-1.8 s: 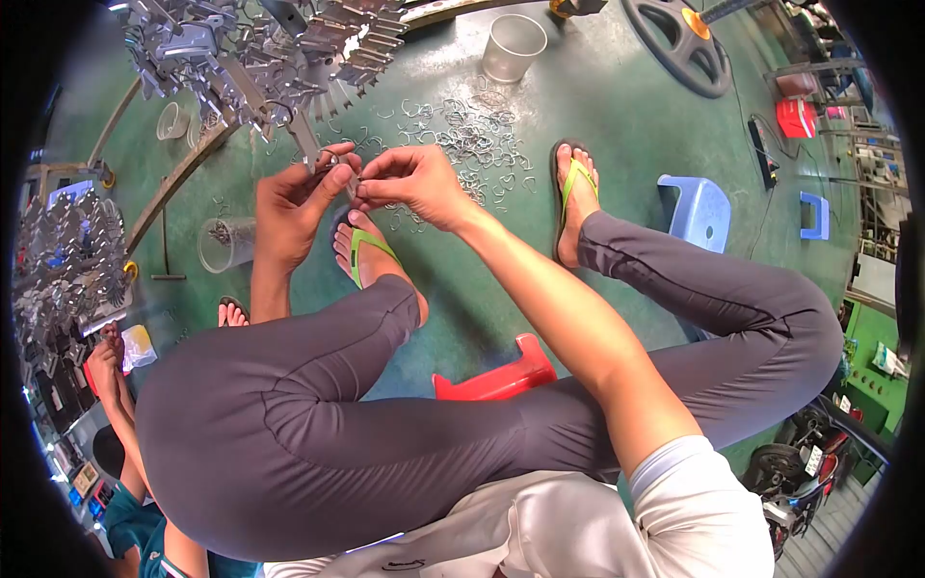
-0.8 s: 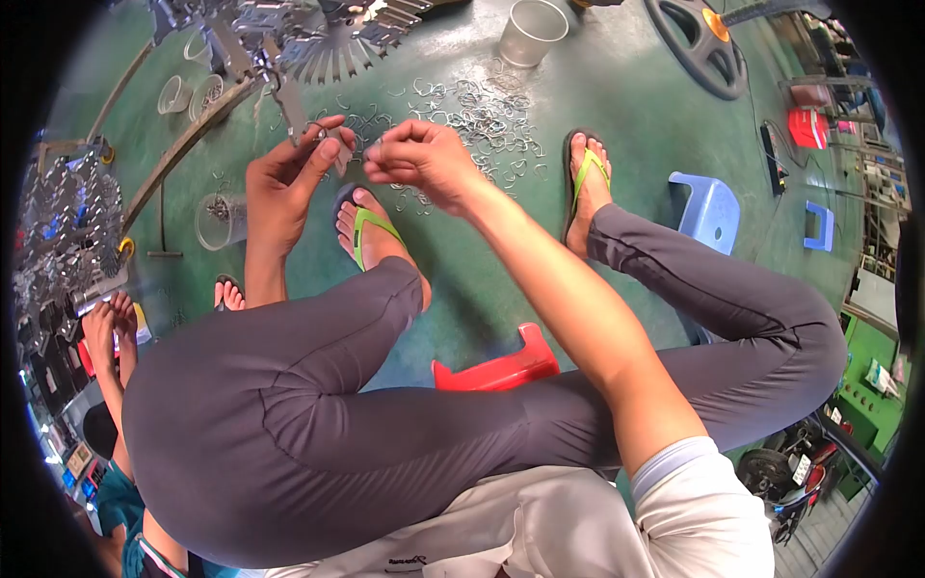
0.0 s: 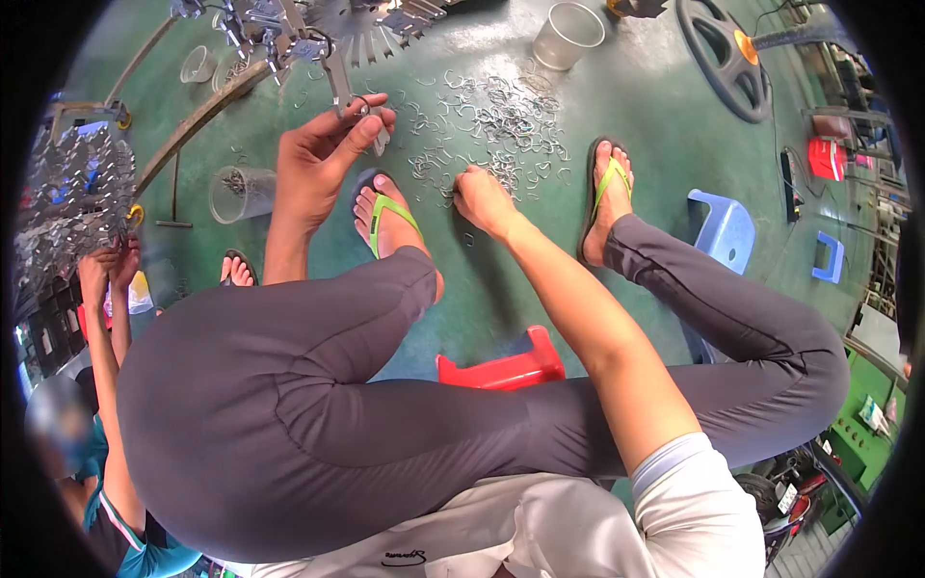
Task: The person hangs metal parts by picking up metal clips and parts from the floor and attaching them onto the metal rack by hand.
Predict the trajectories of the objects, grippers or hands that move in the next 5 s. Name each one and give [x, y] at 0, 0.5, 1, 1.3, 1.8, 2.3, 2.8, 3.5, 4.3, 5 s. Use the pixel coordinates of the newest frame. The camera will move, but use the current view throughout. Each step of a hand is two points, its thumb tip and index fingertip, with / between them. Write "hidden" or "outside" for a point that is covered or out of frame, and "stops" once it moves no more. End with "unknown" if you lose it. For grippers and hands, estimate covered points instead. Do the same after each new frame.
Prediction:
flat silver metal bracket: [379, 137] [375, 138] [369, 139] [363, 134] [362, 136] [341, 118] [297, 104] [315, 84] [331, 136] [353, 129]
small curved wire clip: hidden [435, 103] [409, 43] [397, 63] [363, 110] [344, 111] hidden hidden hidden hidden
left hand: [374, 122]/[379, 98] [372, 126]/[379, 110] [369, 128]/[371, 108] [363, 123]/[360, 102] [363, 130]/[370, 111] [335, 124]/[326, 108] [327, 90]/[342, 84] [301, 84]/[329, 77] [315, 118]/[348, 113] [345, 106]/[369, 94]
right hand: [459, 194]/[462, 191] [442, 91]/[441, 89] [421, 48]/[416, 31] [404, 67]/[396, 51] [379, 103]/[367, 92] [359, 123]/[354, 111] [370, 107]/[366, 96] [356, 104]/[359, 89] [354, 108]/[352, 95] [365, 98]/[363, 86]

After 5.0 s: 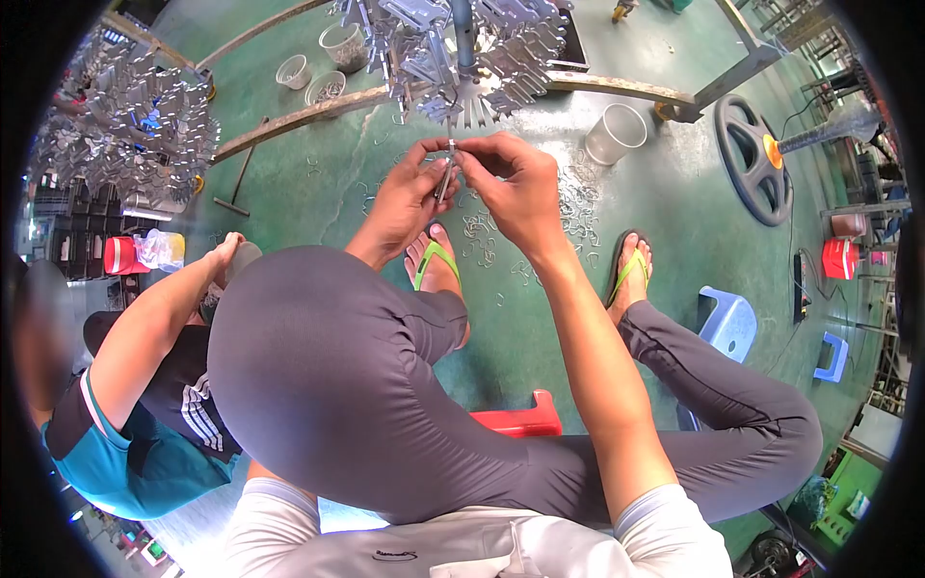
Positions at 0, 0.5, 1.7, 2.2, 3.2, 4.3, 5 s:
flat silver metal bracket: [445, 179] [459, 160] [480, 150] [487, 144] [499, 113] [505, 115] hidden
left hand: [441, 159]/[460, 155] [469, 161]/[477, 153] [478, 141]/[476, 122] [483, 166]/[480, 157] [491, 145]/[488, 146] [472, 119]/[484, 120] [455, 137]/[472, 140]
right hand: [463, 159]/[463, 149] [489, 199]/[500, 190] [493, 165]/[496, 160] [494, 161]/[495, 153] [491, 120]/[508, 123] [495, 125]/[504, 129] [463, 102]/[462, 84]

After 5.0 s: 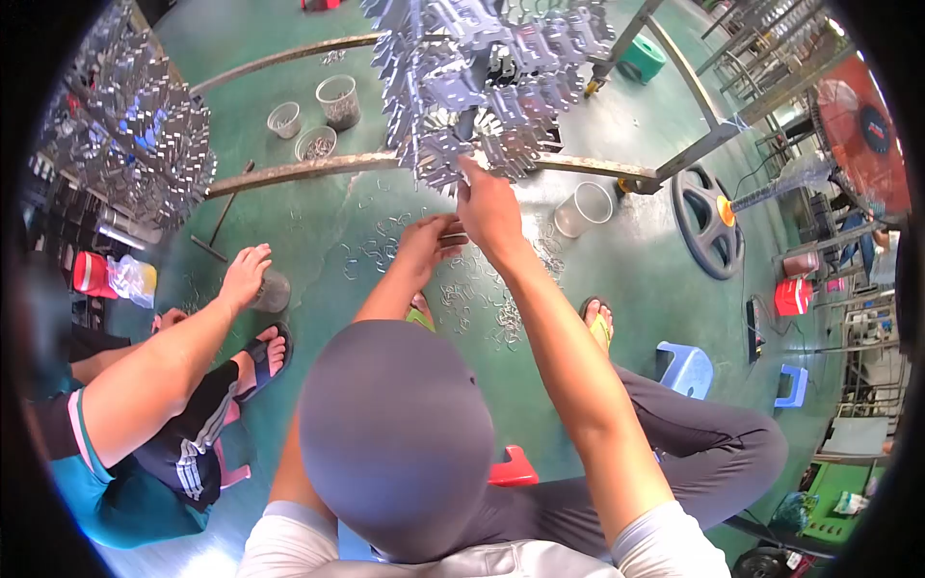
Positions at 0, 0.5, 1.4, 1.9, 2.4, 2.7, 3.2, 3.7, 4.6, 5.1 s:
flat silver metal bracket: hidden hidden [448, 214] [447, 215] [448, 217] [449, 217] [444, 216] [447, 214] [458, 226] [470, 236]
small curved wire clip: hidden hidden hidden hidden hidden hidden hidden hidden [569, 257] [489, 179]
left hand: [448, 213]/[462, 216] [454, 214]/[451, 205] [463, 223]/[461, 208] [459, 226]/[458, 208] [459, 223]/[457, 209] [461, 225]/[457, 214] [458, 226]/[453, 211] [458, 226]/[453, 210] [466, 234]/[467, 219] [473, 245]/[471, 234]
right hand: [463, 183]/[462, 165] [467, 219]/[472, 223] [581, 313]/[582, 311] [559, 315]/[558, 313] [536, 324]/[540, 322] [540, 310]/[545, 309] [532, 345]/[535, 345] [557, 296]/[557, 294] [570, 258]/[571, 254] [503, 188]/[497, 173]

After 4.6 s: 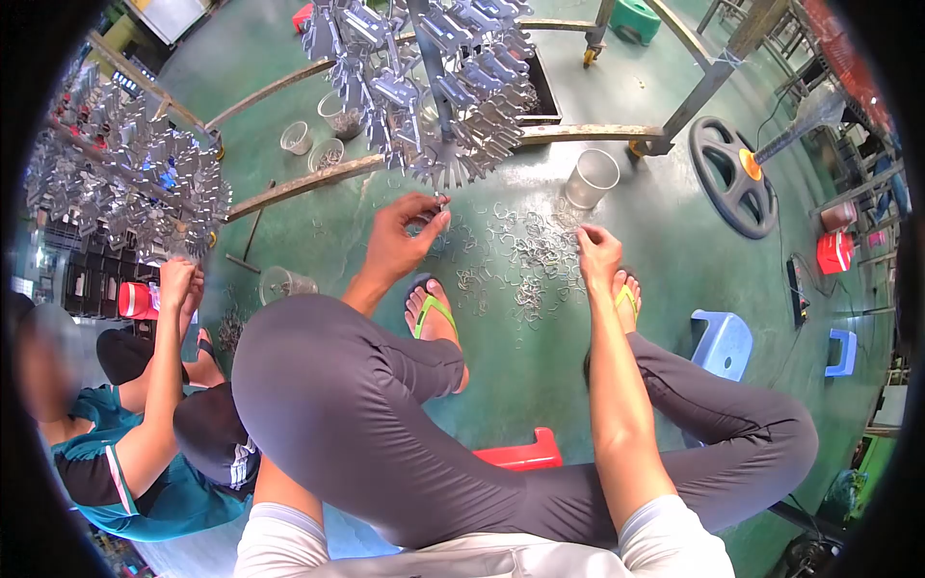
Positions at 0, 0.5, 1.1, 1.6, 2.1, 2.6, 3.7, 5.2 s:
flat silver metal bracket: [438, 211] [449, 219] [421, 192] [437, 193] [435, 226] [404, 235] [431, 221] [430, 176]
small curved wire clip: [577, 228] [435, 162] [421, 164] [437, 168] [460, 203] [400, 195] [436, 197] hidden
left hand: [446, 217]/[446, 203] [451, 227]/[452, 216] [402, 155]/[380, 169] [435, 188]/[422, 180] [431, 226]/[429, 206] [402, 223]/[397, 205] [440, 232]/[437, 217] [416, 135]/[401, 167]
right hand: [577, 229]/[579, 225] [449, 167]/[444, 154] [430, 180]/[429, 171] [446, 164]/[451, 162] [479, 202]/[482, 204] [412, 186]/[411, 174] [450, 196]/[442, 181] [452, 160]/[448, 149]

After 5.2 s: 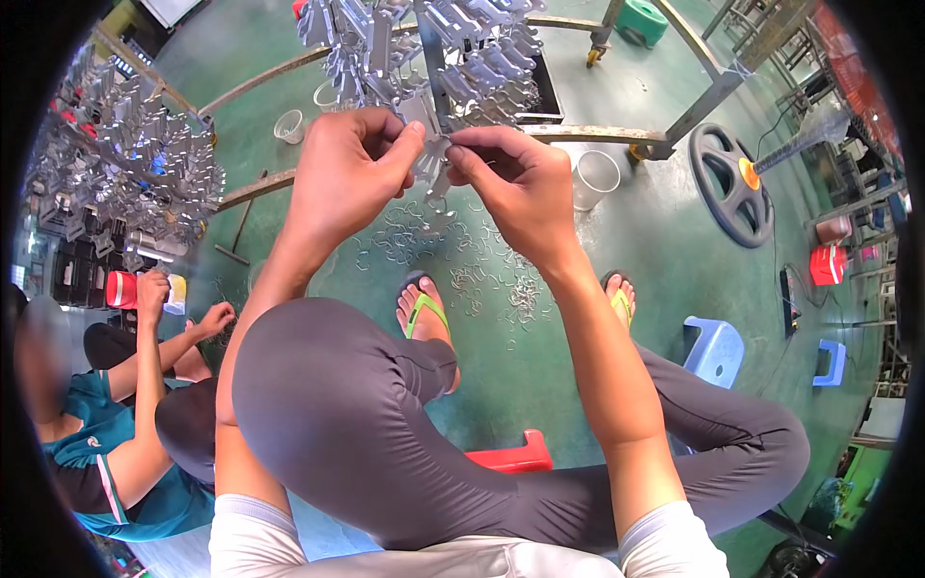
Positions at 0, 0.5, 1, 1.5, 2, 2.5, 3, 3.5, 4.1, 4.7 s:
flat silver metal bracket: [435, 171] [433, 173] [445, 181] [446, 198] [449, 205] [446, 207] [451, 206] [452, 208] [455, 210] [464, 168]
small curved wire clip: hidden hidden hidden hidden [503, 326] [467, 236] [462, 219] [459, 215] hidden hidden
left hand: [423, 127]/[404, 159] [424, 138]/[411, 155] [454, 194]/[447, 172] [442, 187]/[444, 180] [448, 200]/[448, 182] [441, 203]/[440, 189] [443, 200]/[442, 185] [443, 203]/[440, 187] [447, 227]/[449, 222] [457, 194]/[455, 191]
right hand: [459, 155]/[455, 143] [453, 149]/[449, 138] [449, 144]/[449, 137] [508, 337]/[506, 336] [513, 345]/[514, 346] [471, 238]/[476, 234] [469, 225]/[471, 217] [465, 222]/[467, 216] [462, 222]/[463, 216] [454, 173]/[469, 175]

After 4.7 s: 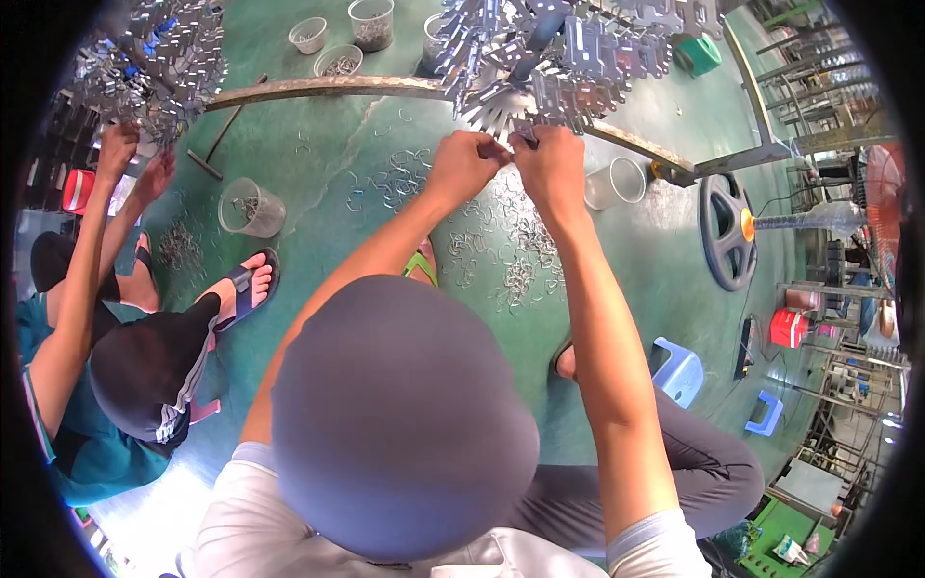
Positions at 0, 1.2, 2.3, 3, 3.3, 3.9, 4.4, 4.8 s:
flat silver metal bracket: hidden [518, 195] [511, 189] [511, 189] [508, 185] [527, 142] [546, 118] [558, 120]
small curved wire clip: hidden hidden [527, 246] [518, 197] [509, 195] hidden hidden hidden
left hand: [501, 161]/[497, 155] [524, 183]/[510, 163] [516, 186]/[511, 166] [511, 175]/[509, 158] [509, 175]/[508, 154] [514, 159]/[514, 152] [522, 149]/[520, 146] [513, 112]/[521, 124]
right hand: [514, 139]/[527, 146] [518, 201]/[520, 196] [534, 244]/[543, 244] [524, 202]/[521, 192] [512, 196]/[515, 186] [519, 154]/[525, 148] [542, 127]/[551, 126] [546, 128]/[549, 128]

